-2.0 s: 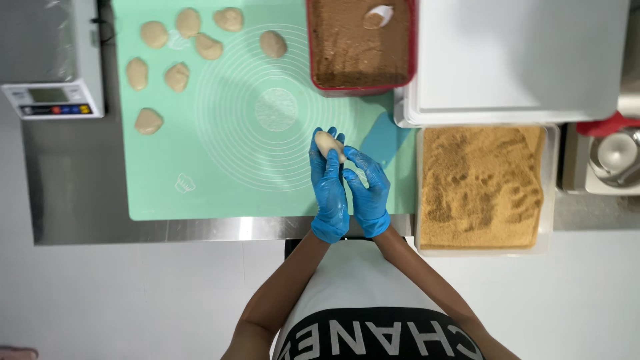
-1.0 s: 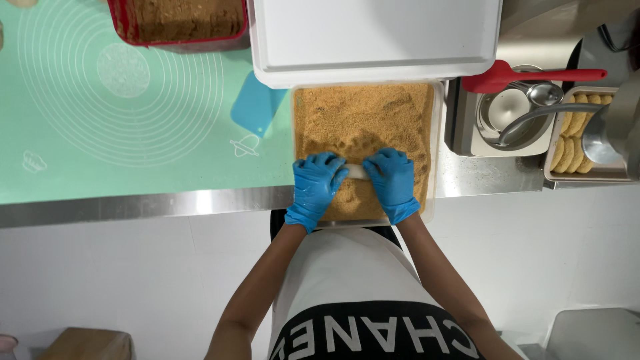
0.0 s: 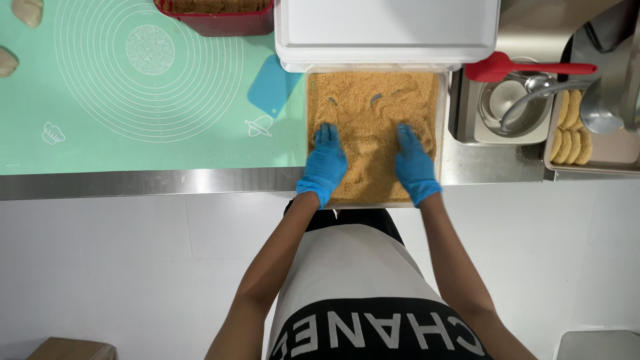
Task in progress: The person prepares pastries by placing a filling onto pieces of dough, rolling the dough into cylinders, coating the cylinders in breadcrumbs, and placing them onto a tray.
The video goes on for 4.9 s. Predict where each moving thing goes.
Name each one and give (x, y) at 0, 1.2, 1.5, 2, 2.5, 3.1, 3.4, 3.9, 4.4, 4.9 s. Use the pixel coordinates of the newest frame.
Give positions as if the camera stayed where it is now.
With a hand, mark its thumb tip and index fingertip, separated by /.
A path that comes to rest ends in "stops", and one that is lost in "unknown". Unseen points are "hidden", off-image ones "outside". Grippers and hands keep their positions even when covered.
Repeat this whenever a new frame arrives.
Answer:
oblong filled dough roll: hidden (358, 156) (357, 153) (360, 157) (359, 151) (505, 164) (588, 150) (565, 154) (575, 159) (575, 159)
left hand: (339, 147)/(330, 121) (354, 172)/(350, 146) (330, 158)/(333, 141) (348, 163)/(353, 137) (351, 158)/(353, 141) (488, 161)/(488, 150) (574, 141)/(577, 134) (536, 165)/(538, 138) (546, 173)/(541, 144) (383, 165)/(389, 157)
right hand: (400, 154)/(399, 125) (363, 170)/(366, 140) (379, 168)/(381, 135) (367, 167)/(357, 131) (366, 158)/(365, 138) (515, 164)/(505, 153) (583, 159)/(585, 151) (558, 152)/(561, 137) (574, 157)/(573, 145) (418, 156)/(408, 150)

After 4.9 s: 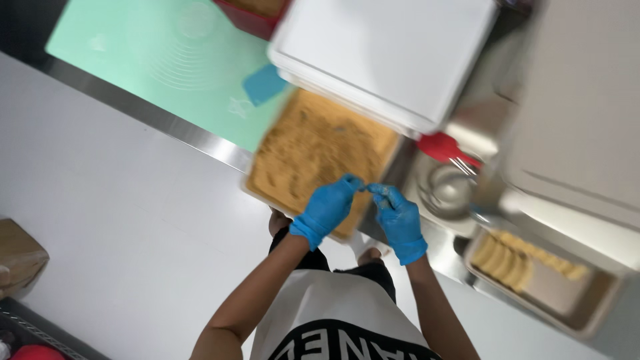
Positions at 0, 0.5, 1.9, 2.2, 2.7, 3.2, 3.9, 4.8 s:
pale dough piece: outside outside outside outside (241, 67) (239, 55) (230, 54) (230, 67)
small white spoon: outside outside outside outside outside outside outside (290, 9)
left hand: (348, 193)/(356, 189) (230, 74)/(232, 78) (170, 70)/(175, 67) (176, 76)/(182, 72) (199, 70)/(201, 60) (227, 57)/(233, 46) (208, 42)/(223, 39) (204, 42)/(227, 45)
right hand: (381, 200)/(376, 192) (341, 160)/(363, 140) (203, 62)/(206, 30) (223, 18)/(224, 4) (236, 63)/(236, 59) (233, 38)/(236, 33) outside (284, 6)/outside

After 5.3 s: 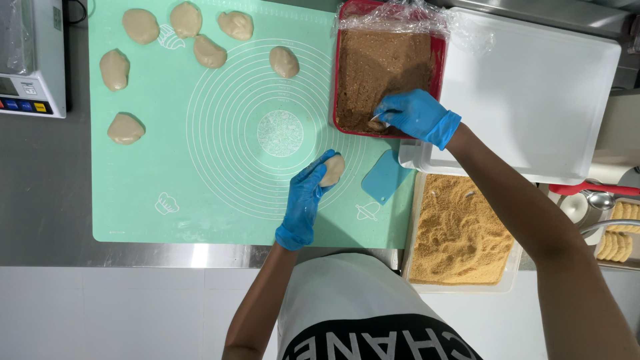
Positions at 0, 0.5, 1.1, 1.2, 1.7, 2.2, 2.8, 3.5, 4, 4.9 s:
pale dough piece: (332, 170) (353, 142) (317, 151) (320, 152) (320, 151) (342, 149) (373, 169) (363, 162) (349, 159) (355, 172)
small white spoon: (379, 120) (401, 111) (387, 126) (388, 125) (381, 129) (380, 125) (388, 163) (411, 150) (393, 106) (399, 105)
left hand: (319, 167)/(330, 155) (336, 136)/(350, 124) (303, 149)/(316, 138) (304, 149)/(317, 137) (304, 148)/(319, 137) (327, 143)/(342, 131) (359, 155)/(388, 151) (344, 149)/(373, 140) (349, 163)/(354, 136) (342, 168)/(355, 160)
right hand: (382, 117)/(379, 115) (411, 105)/(404, 98) (392, 123)/(384, 119) (394, 119)/(386, 117) (392, 127)/(378, 120) (394, 122)/(393, 111) (402, 169)/(407, 163) (422, 155)/(427, 154) (416, 112)/(412, 94) (377, 159)/(365, 157)

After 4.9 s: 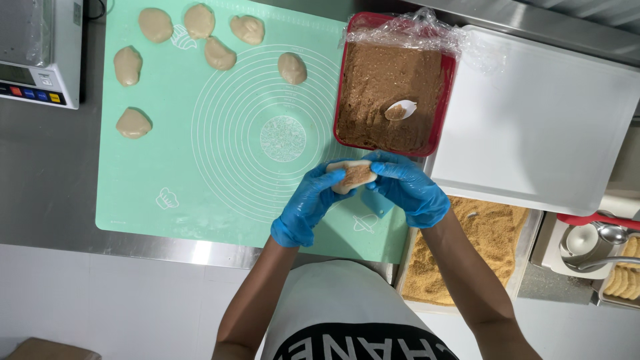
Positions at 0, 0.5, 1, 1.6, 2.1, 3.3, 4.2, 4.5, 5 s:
pale dough piece: (351, 175) (347, 168) (345, 180) (355, 187) (357, 191) (328, 199) (327, 212) stops
left hand: (338, 170)/(353, 163) (342, 182)/(339, 158) (334, 173)/(342, 160) (350, 184)/(357, 165) (348, 187)/(356, 180) (320, 197)/(319, 188) (323, 215)/(321, 207) (323, 212)/(324, 199) (316, 212)/(327, 198)
right hand: (375, 163)/(364, 160) (363, 188)/(358, 163) (367, 194)/(369, 175) (377, 214)/(364, 206) (360, 213)/(366, 200) (340, 202)/(340, 194) (337, 214)/(336, 205) (337, 214)/(335, 201) (337, 220)/(332, 199)

